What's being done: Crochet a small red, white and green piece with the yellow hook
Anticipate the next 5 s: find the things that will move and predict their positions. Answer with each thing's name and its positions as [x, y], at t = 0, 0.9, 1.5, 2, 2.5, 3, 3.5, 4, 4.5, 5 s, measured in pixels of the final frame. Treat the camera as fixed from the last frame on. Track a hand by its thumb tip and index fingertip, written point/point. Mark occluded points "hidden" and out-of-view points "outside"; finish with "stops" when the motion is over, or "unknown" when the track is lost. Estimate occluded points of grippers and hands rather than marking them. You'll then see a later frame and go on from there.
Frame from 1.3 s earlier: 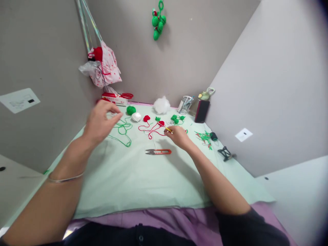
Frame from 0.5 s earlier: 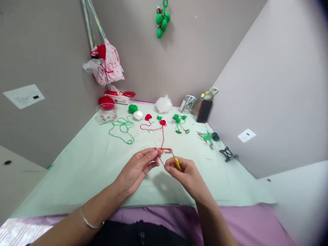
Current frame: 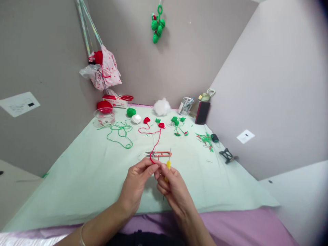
yellow crochet hook: [168, 166] [177, 165] [172, 170] [179, 167] [173, 172] [175, 172] [189, 179] [186, 204] [197, 180] [190, 176]
red yarn with crochet stitches: [155, 163] [157, 167] [156, 171] [157, 171] [159, 175] [159, 168] [156, 168] [160, 169] [163, 175] [167, 178]
left hand: [160, 163]/[161, 164] [159, 166]/[156, 169] [157, 172]/[157, 173] [157, 169]/[156, 173] [157, 167]/[159, 167] [159, 172]/[159, 173] [158, 168]/[155, 171] [161, 169]/[158, 173] [164, 175]/[160, 181] [168, 179]/[164, 184]
right hand: [161, 163]/[156, 175] [166, 164]/[165, 163] [162, 165]/[161, 176] [166, 164]/[166, 166] [157, 175]/[158, 176] [159, 169]/[159, 172] [194, 167]/[175, 173] [169, 182]/[164, 177] [179, 175]/[171, 176] [179, 172]/[171, 174]

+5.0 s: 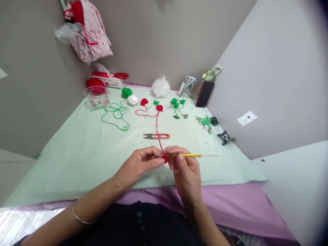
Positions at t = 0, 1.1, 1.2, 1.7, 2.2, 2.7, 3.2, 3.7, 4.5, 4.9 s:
yellow crochet hook: [190, 156] [206, 161] [203, 164] [208, 163] [203, 161] [201, 165] [195, 168] [192, 166] [193, 156] [205, 159]
red yarn with crochet stitches: [166, 158] [179, 167] [176, 171] [174, 155] [170, 154] [165, 154] [164, 160] [165, 153] [166, 153] [162, 149]
left hand: [166, 159]/[162, 164] [169, 132]/[189, 130] [158, 116]/[187, 131] [177, 157]/[177, 132] [173, 154]/[170, 132] [170, 158]/[164, 130] [171, 166]/[157, 127] [168, 152]/[158, 129] [172, 153]/[169, 136] [168, 148]/[169, 138]
right hand: [178, 151]/[169, 154] [195, 157]/[185, 160] [192, 161]/[182, 164] [189, 155]/[182, 154] [184, 154]/[176, 153] [182, 158]/[174, 157] [175, 161]/[167, 160] [172, 157]/[165, 152] [176, 151]/[168, 148] [183, 151]/[175, 149]

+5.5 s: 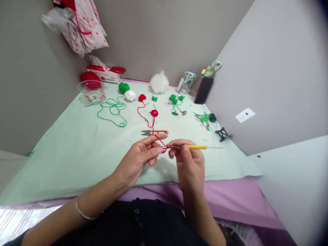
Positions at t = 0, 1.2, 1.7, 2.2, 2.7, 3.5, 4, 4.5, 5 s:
yellow crochet hook: [194, 147] [174, 177] [200, 154] [199, 148] [192, 156] [180, 169] [191, 155] [189, 144] [188, 166]
right hand: [181, 143]/[174, 144] [168, 154]/[163, 148] [182, 148]/[176, 146] [187, 145]/[179, 147] [175, 149]/[168, 147] [171, 152]/[165, 148] [173, 148]/[167, 145] [182, 141]/[176, 143] [171, 151]/[166, 145]

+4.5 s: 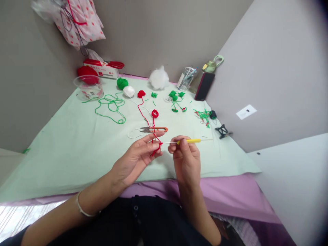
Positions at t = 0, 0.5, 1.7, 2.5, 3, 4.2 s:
yellow crochet hook: [190, 141] [188, 163] [189, 157] [181, 164] [180, 165] [196, 151]
red yarn with crochet stitches: [159, 146] [166, 147] [165, 146] [163, 145] [165, 143] [169, 148]
left hand: [161, 143]/[165, 132] [168, 147]/[166, 132] [168, 145]/[167, 134] [168, 143]/[168, 133] [169, 145]/[168, 131] [170, 145]/[170, 134]
right hand: [182, 138]/[176, 140] [170, 148]/[166, 142] [170, 150]/[164, 145] [168, 149]/[163, 144] [169, 147]/[164, 144] [173, 147]/[167, 144]

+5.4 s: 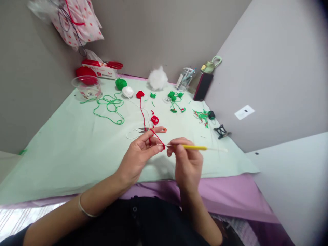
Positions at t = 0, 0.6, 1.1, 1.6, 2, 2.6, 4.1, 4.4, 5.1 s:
yellow crochet hook: [193, 148] [198, 159] [192, 151] [204, 151] [193, 152] [189, 161] [203, 147] [196, 149] [187, 162]
left hand: [166, 144]/[165, 129] [165, 145]/[165, 131] [168, 148]/[169, 136] [164, 142]/[165, 136] [169, 145]/[168, 135] [169, 146]/[168, 132] [164, 143]/[165, 138] [170, 146]/[169, 135] [170, 147]/[168, 131]
right hand: [176, 145]/[170, 143] [175, 152]/[168, 147] [177, 145]/[171, 144] [182, 146]/[177, 144] [171, 147]/[166, 144] [172, 147]/[168, 142] [188, 143]/[183, 143] [176, 146]/[171, 143] [173, 148]/[169, 143]

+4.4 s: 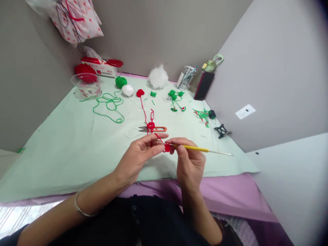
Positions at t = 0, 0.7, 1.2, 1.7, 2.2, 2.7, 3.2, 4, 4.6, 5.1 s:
yellow crochet hook: [195, 148] [186, 162] [197, 163] [196, 148] [203, 145] [184, 164] [199, 148] [188, 163] [189, 148] [184, 147]
left hand: [169, 145]/[169, 134] [169, 146]/[167, 130] [166, 145]/[165, 134] [168, 145]/[168, 133] [166, 144]/[165, 135] [171, 145]/[169, 134] [170, 147]/[169, 134] [170, 146]/[167, 128] [168, 142]/[169, 128] [166, 144]/[166, 127]
right hand: [175, 145]/[170, 142] [172, 147]/[168, 142] [175, 152]/[169, 147] [181, 145]/[174, 143] [187, 143]/[181, 144] [168, 150]/[165, 144] [183, 144]/[178, 143] [172, 149]/[169, 143] [172, 142]/[173, 140] [167, 142]/[171, 139]

